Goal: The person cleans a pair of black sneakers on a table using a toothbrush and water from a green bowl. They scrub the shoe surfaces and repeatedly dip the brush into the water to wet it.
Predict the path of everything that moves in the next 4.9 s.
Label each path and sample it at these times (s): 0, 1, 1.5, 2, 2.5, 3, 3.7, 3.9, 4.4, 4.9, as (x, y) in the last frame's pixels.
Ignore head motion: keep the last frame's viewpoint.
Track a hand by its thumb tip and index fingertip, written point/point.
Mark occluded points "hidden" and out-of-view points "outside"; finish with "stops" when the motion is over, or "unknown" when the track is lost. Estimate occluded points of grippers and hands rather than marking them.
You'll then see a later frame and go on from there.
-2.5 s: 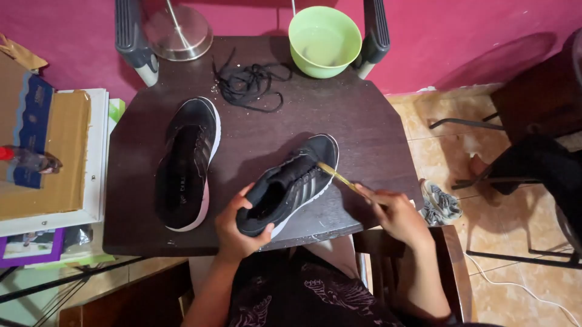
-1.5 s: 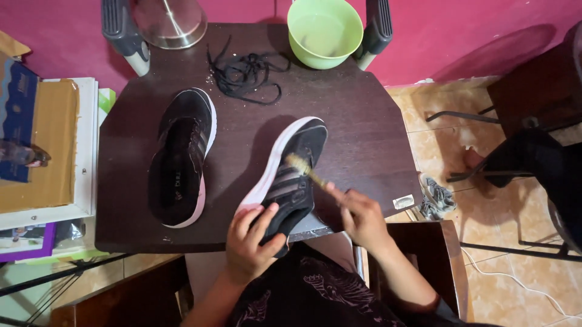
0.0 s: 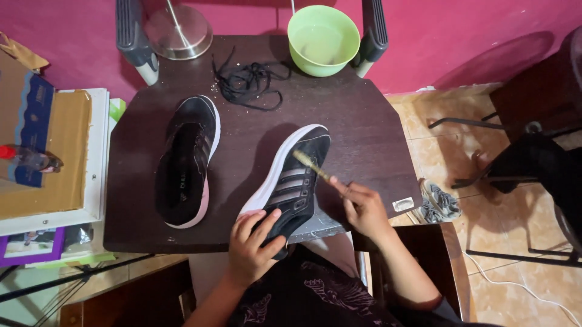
black sneaker with white sole: (288, 184) (278, 180) (278, 178) (285, 175) (284, 167) (292, 168) (290, 170) (290, 170) (287, 173) (284, 169)
yellow toothbrush: (319, 171) (314, 159) (320, 163) (335, 138) (337, 142) (346, 165) (314, 170) (303, 180) (308, 178) (321, 176)
left hand: (283, 234)/(280, 239) (267, 224)/(248, 220) (256, 220)/(243, 199) (278, 192)/(260, 189) (299, 165)/(295, 153) (307, 158)/(300, 148) (278, 163)/(290, 131) (273, 157)/(293, 134) (274, 151)/(286, 139) (281, 154)/(279, 141)
right hand: (342, 196)/(333, 179) (334, 186)/(324, 184) (352, 181)/(342, 180) (347, 161)/(345, 144) (344, 170)/(344, 151) (349, 197)/(353, 179) (330, 204)/(325, 186) (324, 212)/(315, 195) (326, 211)/(316, 208) (333, 212)/(327, 194)

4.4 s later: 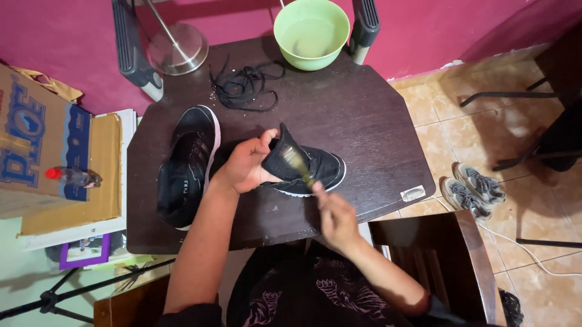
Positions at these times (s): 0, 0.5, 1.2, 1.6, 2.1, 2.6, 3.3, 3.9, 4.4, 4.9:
yellow toothbrush: (304, 172) (316, 169) (310, 178) (321, 167) (306, 166) (291, 187) (285, 187) (311, 171) (305, 179) (302, 193)
left hand: (266, 148)/(279, 135) (274, 151)/(271, 138) (268, 164)/(262, 141) (274, 190)/(265, 160) (277, 191)/(263, 157) (277, 192)/(261, 158) (278, 197)/(256, 145) (278, 199)/(254, 144) stops
right hand: (324, 204)/(313, 202) (332, 204)/(323, 186) (324, 219)/(318, 197) (335, 206)/(329, 186) (325, 207)/(316, 186) (313, 226)/(301, 204) (308, 219)/(295, 201) (329, 206)/(320, 190) (325, 214)/(315, 199) (323, 226)/(316, 228)

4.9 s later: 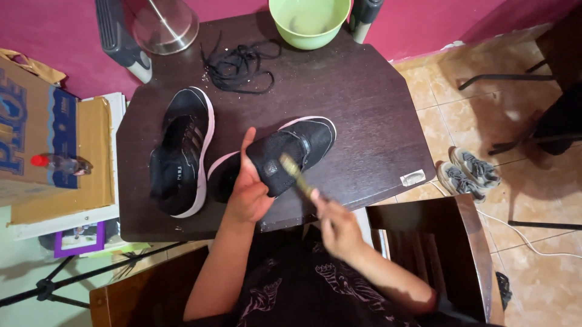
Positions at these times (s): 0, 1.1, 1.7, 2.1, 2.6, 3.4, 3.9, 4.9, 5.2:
black sneaker with white sole: (274, 160) (275, 166) (306, 159) (307, 166) (296, 166) (282, 162) stops
yellow toothbrush: (301, 181) (310, 132) (352, 106) (344, 169) (295, 140) (299, 138) (291, 143) (283, 146) (275, 151)
left hand: (275, 190)/(253, 129) (263, 145)/(285, 107) (270, 128)/(265, 123) (277, 158)/(266, 117) (271, 158)/(284, 116) (262, 151)/(283, 115) (262, 150)/(289, 119) (253, 135)/(293, 126) (250, 132)/(297, 134)
right hand: (323, 214)/(315, 216) (251, 194)/(310, 139) (366, 146)/(375, 125) (358, 182)/(357, 175) (281, 142)/(291, 142) (301, 137)/(310, 134) (294, 146)/(298, 145) (278, 151)/(279, 146) (272, 157)/(275, 146)

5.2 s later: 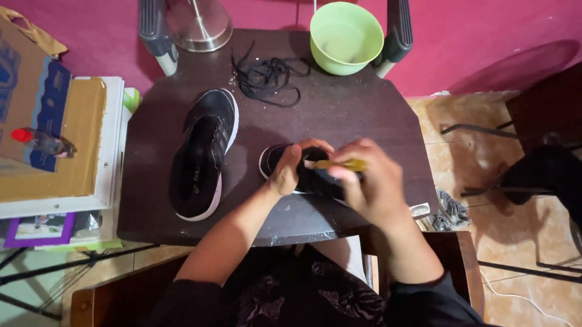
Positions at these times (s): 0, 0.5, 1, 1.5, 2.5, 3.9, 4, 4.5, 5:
black sneaker with white sole: (318, 175) (319, 173) (319, 171) (317, 172) (321, 172) (330, 170) (329, 169) (324, 164) (324, 170)
yellow toothbrush: (335, 164) (338, 175) (322, 177) (327, 167) (339, 171) (517, 179) (514, 171) (488, 168) (473, 164)
left hand: (292, 142)/(332, 150) (306, 143)/(327, 146) (291, 142)/(320, 150) (288, 142)/(324, 150) (317, 165)/(327, 147) (327, 176)/(330, 165) (330, 188)/(331, 169) (307, 171)/(315, 171) (296, 149)/(308, 142)
right hand: (333, 170)/(333, 159) (346, 186)/(336, 175) (318, 180)/(314, 176) (331, 170)/(327, 167) (334, 172)/(330, 170) (546, 202)/(544, 206) (531, 196)/(535, 190) (507, 181)/(508, 178) (498, 178)/(496, 173)

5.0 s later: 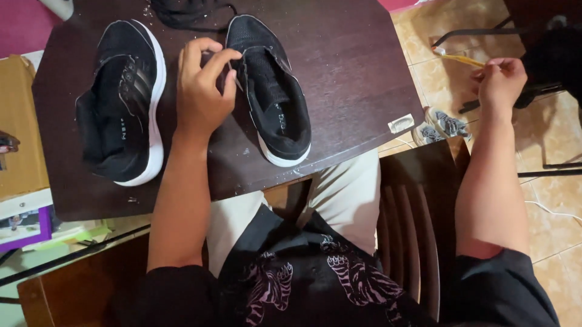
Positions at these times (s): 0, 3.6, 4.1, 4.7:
yellow toothbrush: (462, 59) (517, 30) outside outside
left hand: (227, 71)/(236, 57) (270, 184)/(262, 146) (271, 158)/(248, 118) (269, 151)/(252, 119)
right hand: (493, 69)/(491, 63) (480, 58)/(491, 41) outside outside

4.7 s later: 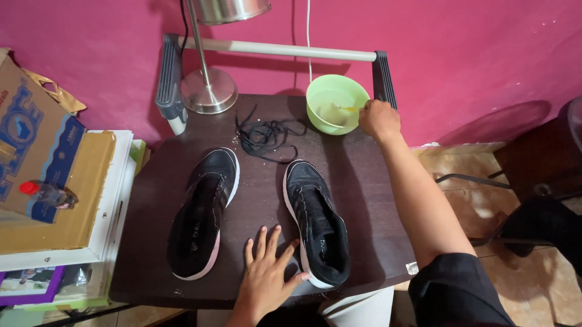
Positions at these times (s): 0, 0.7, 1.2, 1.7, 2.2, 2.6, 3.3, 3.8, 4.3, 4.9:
yellow toothbrush: (350, 110) (351, 108) (355, 111) (355, 108) (356, 107) (353, 105) (358, 106) (361, 106) (372, 103) (369, 116)
right hand: (366, 109)/(366, 115) (367, 112)/(367, 112) (366, 108)/(370, 111) (376, 109)/(369, 105) (366, 106)/(368, 105) (370, 103)/(368, 103) (374, 106)/(371, 106) (385, 108)/(376, 104) (390, 103)/(387, 99) (395, 125)/(394, 129)

